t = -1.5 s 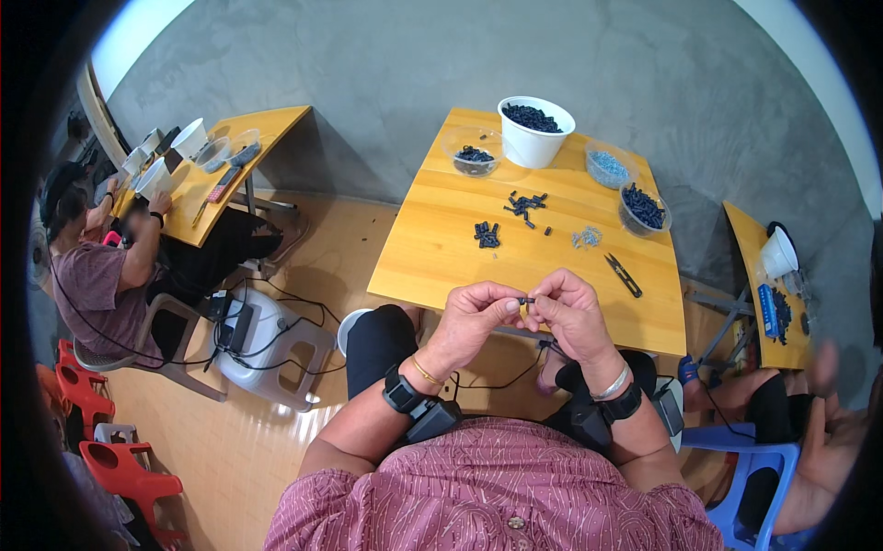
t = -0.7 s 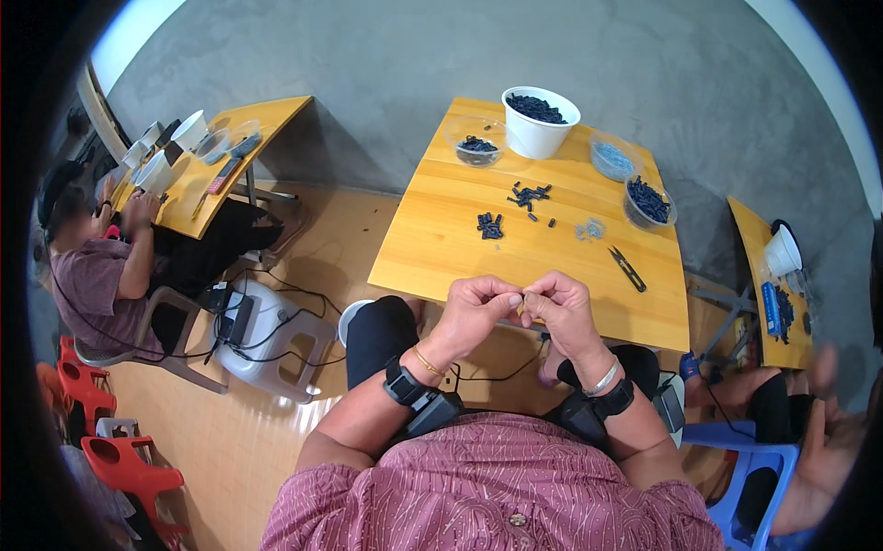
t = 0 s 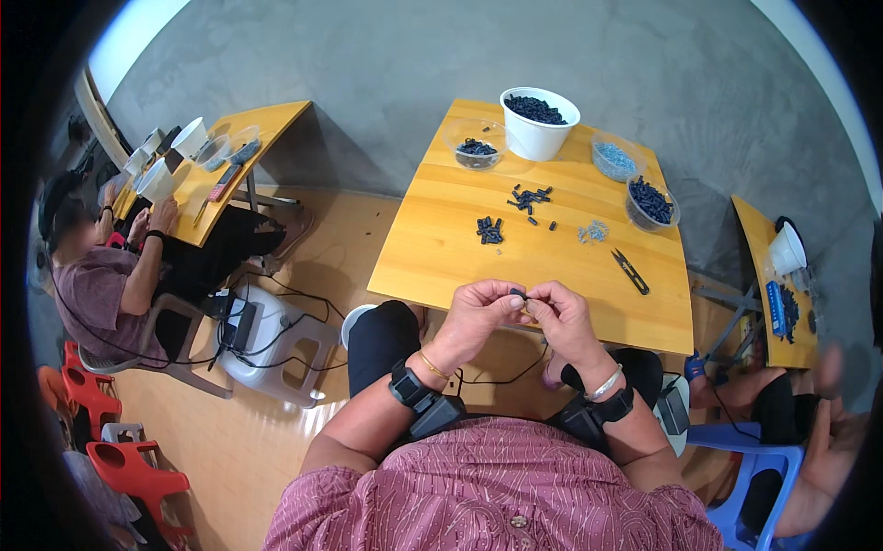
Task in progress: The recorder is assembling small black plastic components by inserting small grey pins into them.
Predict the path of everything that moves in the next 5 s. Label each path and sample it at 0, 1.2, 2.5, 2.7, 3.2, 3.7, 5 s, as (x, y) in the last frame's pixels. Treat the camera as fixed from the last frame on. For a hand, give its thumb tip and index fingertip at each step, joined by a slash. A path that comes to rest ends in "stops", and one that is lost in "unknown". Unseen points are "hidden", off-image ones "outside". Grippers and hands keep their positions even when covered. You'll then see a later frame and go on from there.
small black plastic component: (520, 295) hidden (539, 279) (539, 288) (536, 288) (543, 297) hidden
left hand: (515, 302)/(520, 294) (521, 302)/(521, 304) (525, 287)/(531, 290) (526, 293)/(531, 290) (521, 296)/(525, 299) (527, 302)/(529, 306) (485, 284)/(482, 284)
right hand: (526, 305)/(528, 303) (533, 270)/(529, 273) (551, 288)/(553, 283) (550, 289)/(551, 285) (545, 292)/(545, 287) (546, 304)/(545, 294) (535, 230)/(539, 226)

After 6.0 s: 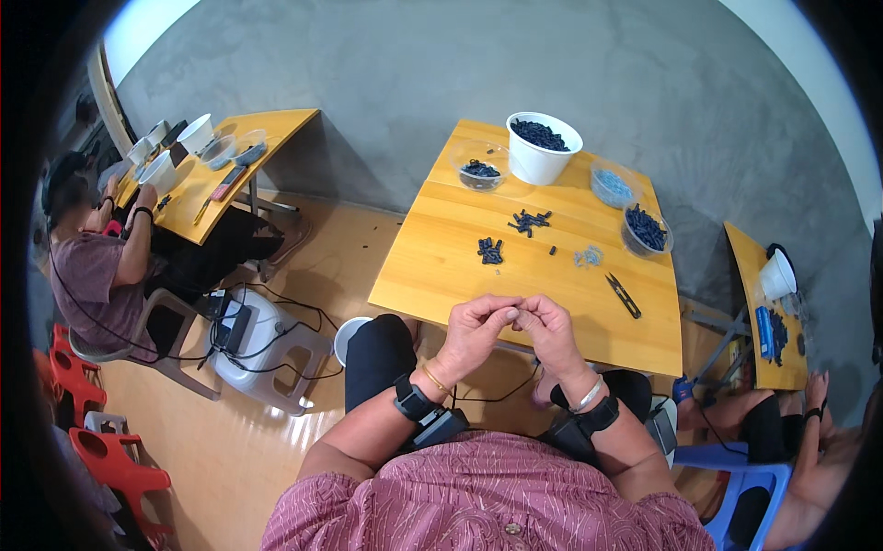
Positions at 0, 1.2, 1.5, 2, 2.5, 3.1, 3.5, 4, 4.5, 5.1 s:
small black plastic component: hidden (501, 307) (519, 314) (523, 314) (526, 319) (525, 322) (525, 321) (513, 319) (481, 297) (485, 298)
left hand: (510, 316)/(516, 303) (498, 316)/(504, 306) (513, 324)/(520, 312) (516, 324)/(521, 314) (517, 327)/(521, 320) (517, 331)/(522, 326) (518, 327)/(521, 324) (508, 321)/(509, 320) (475, 304)/(477, 302) (479, 302)/(481, 301)
right hand: (517, 313)/(513, 317) (537, 298)/(535, 297) (534, 313)/(535, 309) (531, 313)/(533, 310) (534, 315)/(534, 315) (534, 321)/(532, 320) (531, 319)/(529, 319) (518, 327)/(515, 303) (547, 233)/(549, 233) (535, 247)/(538, 244)

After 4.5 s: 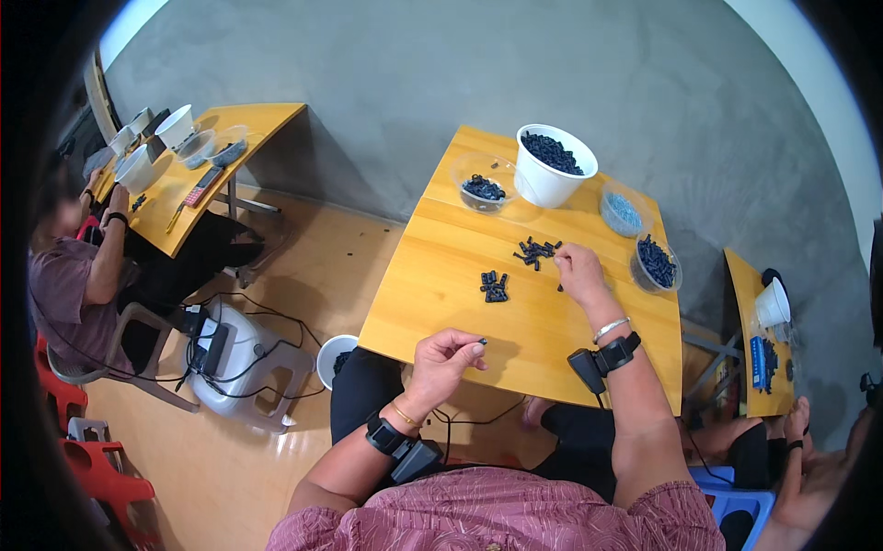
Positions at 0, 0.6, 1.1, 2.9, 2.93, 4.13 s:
small black plastic component: (483, 340) (487, 339) (493, 338) (544, 384) (544, 385) (534, 369)
small black plastic insert piece: (537, 266) (539, 272) hidden (573, 411) (572, 411) (548, 380)
left hand: (477, 349)/(479, 347) (481, 346)/(483, 344) (485, 346)/(488, 341) (534, 393)/(539, 384) (535, 392)/(539, 384) (531, 378)/(538, 368)
right hand: (553, 263)/(555, 264) (540, 279)/(544, 276) (554, 283)/(557, 278) (573, 397)/(571, 389) (573, 396)/(571, 388) (541, 378)/(543, 372)

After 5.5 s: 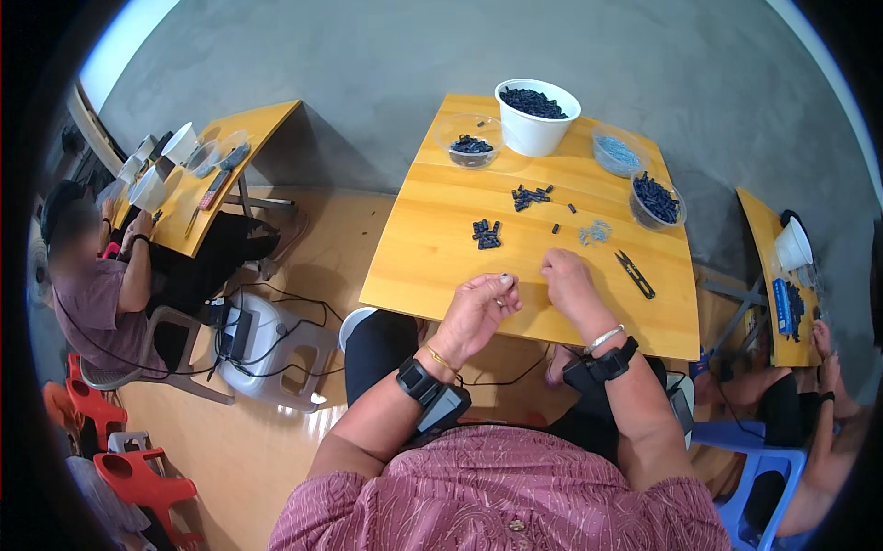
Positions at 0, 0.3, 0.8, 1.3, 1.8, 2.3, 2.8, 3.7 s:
small black plastic component: (505, 280) (509, 286) (522, 286) (529, 287) (527, 288) (527, 293) (537, 291) (534, 295)
left hand: (503, 279)/(513, 287) (499, 282)/(508, 287) (509, 286)/(521, 290) (516, 291)/(529, 291) (519, 296)/(528, 295) (523, 302)/(526, 305) (529, 305)/(539, 300) (521, 295)/(528, 294)
right hand: (545, 273)/(549, 271) (554, 273)/(553, 269) (544, 297)/(545, 291) (543, 297)/(543, 293) (543, 298)/(546, 295) (536, 301)/(536, 299) (550, 295)/(543, 291) (546, 303)/(544, 295)

